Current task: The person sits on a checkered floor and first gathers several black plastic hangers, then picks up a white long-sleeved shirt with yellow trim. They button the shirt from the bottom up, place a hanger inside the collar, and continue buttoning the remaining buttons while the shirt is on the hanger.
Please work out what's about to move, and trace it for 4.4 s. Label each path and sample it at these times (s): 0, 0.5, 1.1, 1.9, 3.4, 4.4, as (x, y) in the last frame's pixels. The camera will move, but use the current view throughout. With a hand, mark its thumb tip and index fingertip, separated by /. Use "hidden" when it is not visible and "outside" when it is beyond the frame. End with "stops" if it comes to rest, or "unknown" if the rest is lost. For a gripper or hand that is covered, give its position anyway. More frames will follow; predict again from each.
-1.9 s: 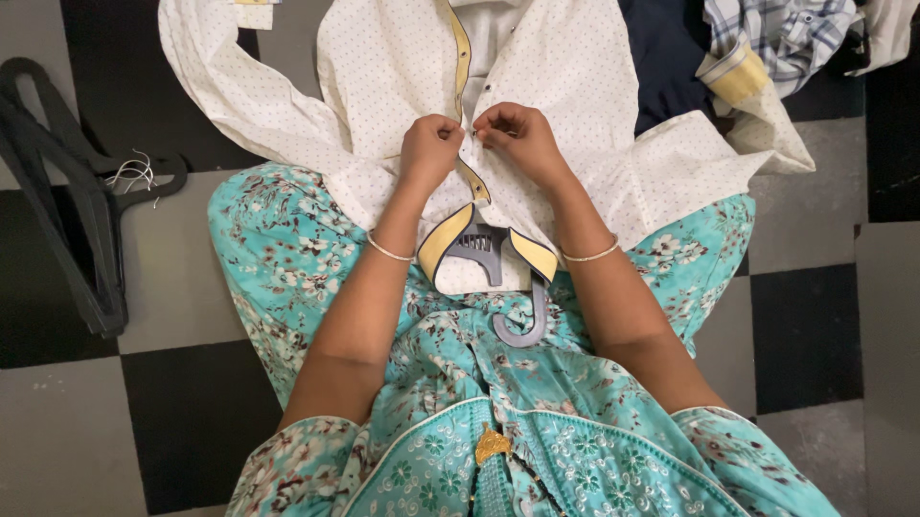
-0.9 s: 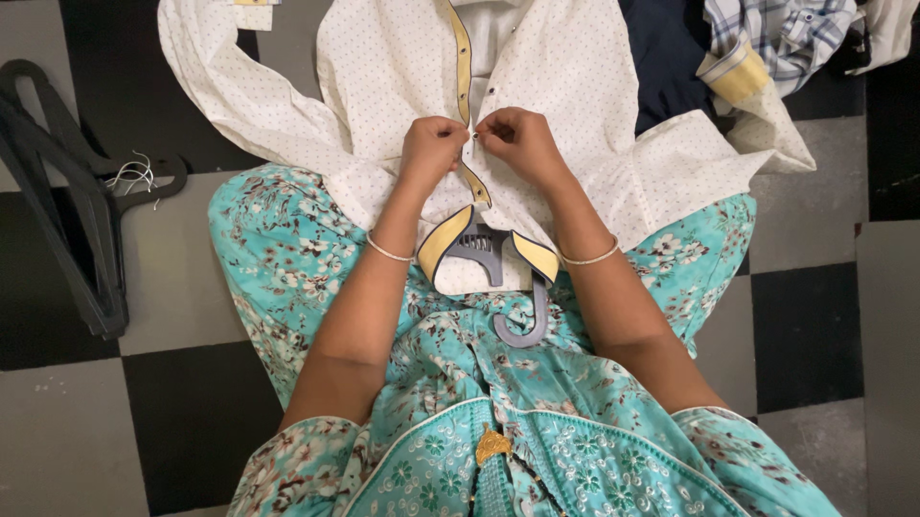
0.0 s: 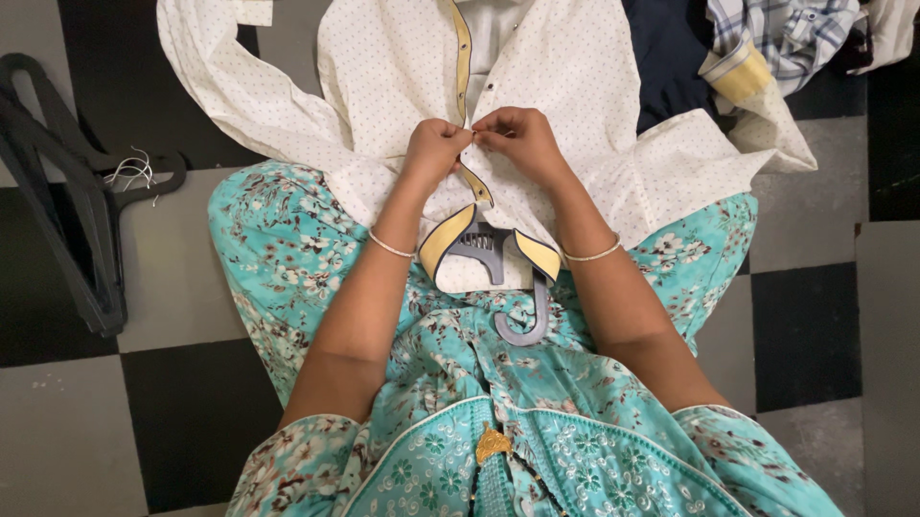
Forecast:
left hand: (470, 132)/(469, 142) (467, 135)/(465, 145) (469, 139)/(468, 144) (471, 122)/(469, 135) (468, 128)/(469, 122) (478, 120)/(482, 114)
right hand: (481, 139)/(478, 133) (479, 138)/(477, 133) (480, 148)/(481, 138) (481, 139)/(479, 125) (493, 131)/(482, 120) (507, 127)/(489, 112)

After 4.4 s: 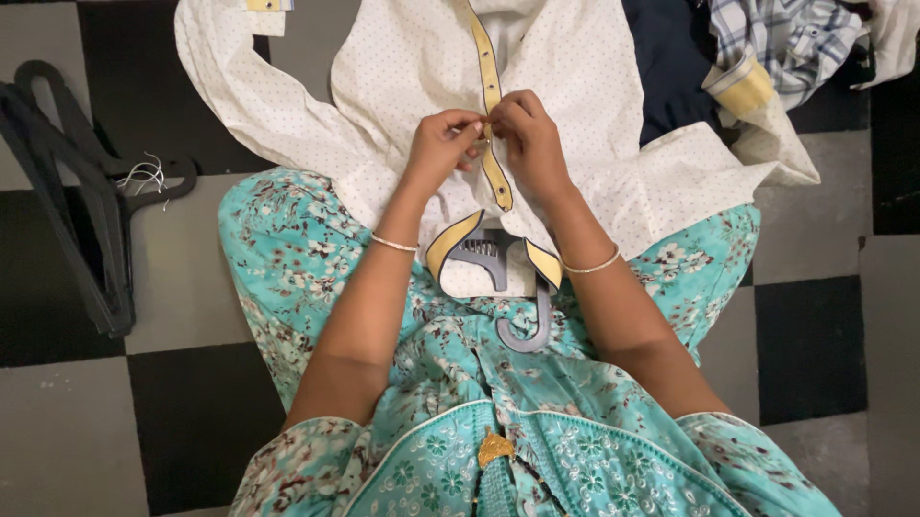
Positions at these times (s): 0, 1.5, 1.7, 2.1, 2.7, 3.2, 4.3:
left hand: (480, 126)/(484, 120) (497, 142)/(493, 135) (482, 142)/(478, 136) (498, 185)/(477, 169) (490, 113)/(489, 121) (475, 132)/(476, 125) (481, 119)/(480, 124)
right hand: (510, 133)/(492, 119) (415, 271)/(350, 222) (488, 119)/(461, 86) (510, 97)/(537, 105) (502, 117)/(524, 127) (510, 126)/(517, 122) (514, 120)/(511, 119)

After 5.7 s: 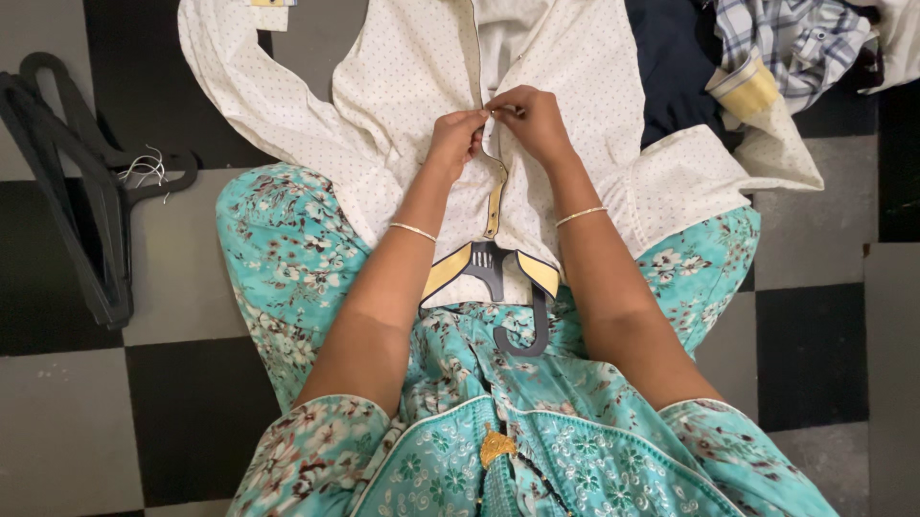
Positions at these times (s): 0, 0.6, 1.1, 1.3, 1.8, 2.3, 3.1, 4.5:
left hand: (486, 112)/(488, 119) (482, 107)/(486, 119) (489, 115)/(492, 118) (493, 114)/(493, 118) (488, 111)/(489, 119) (488, 114)/(485, 119) (481, 118)/(478, 119) (485, 102)/(461, 100)
right hand: (497, 113)/(493, 103) (501, 119)/(501, 108) (506, 117)/(506, 100) (506, 111)/(508, 99) (484, 138)/(498, 108) (496, 122)/(503, 118) (494, 121)/(494, 112) (487, 157)/(493, 155)

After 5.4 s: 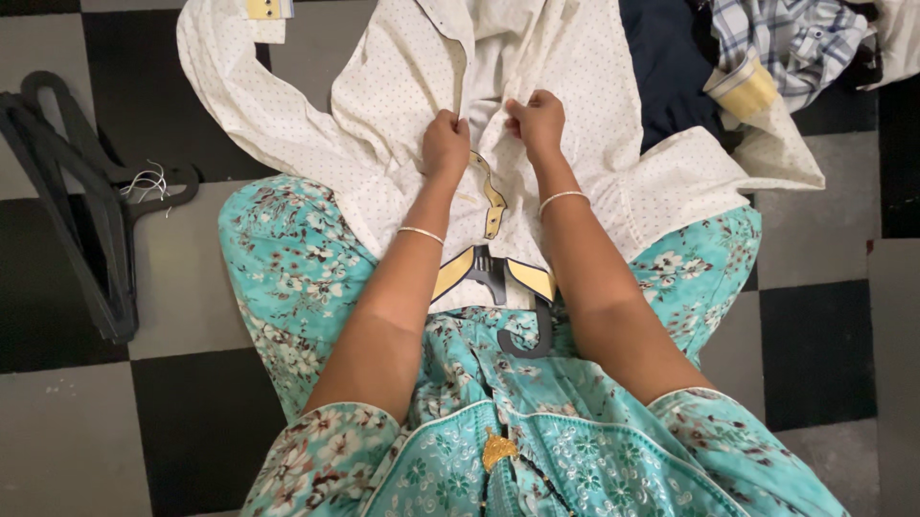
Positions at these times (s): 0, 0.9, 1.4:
left hand: (465, 120)/(458, 123) (458, 98)/(453, 103) (464, 107)/(465, 107)
right hand: (507, 99)/(521, 101) (508, 76)/(506, 66) (480, 116)/(472, 106)

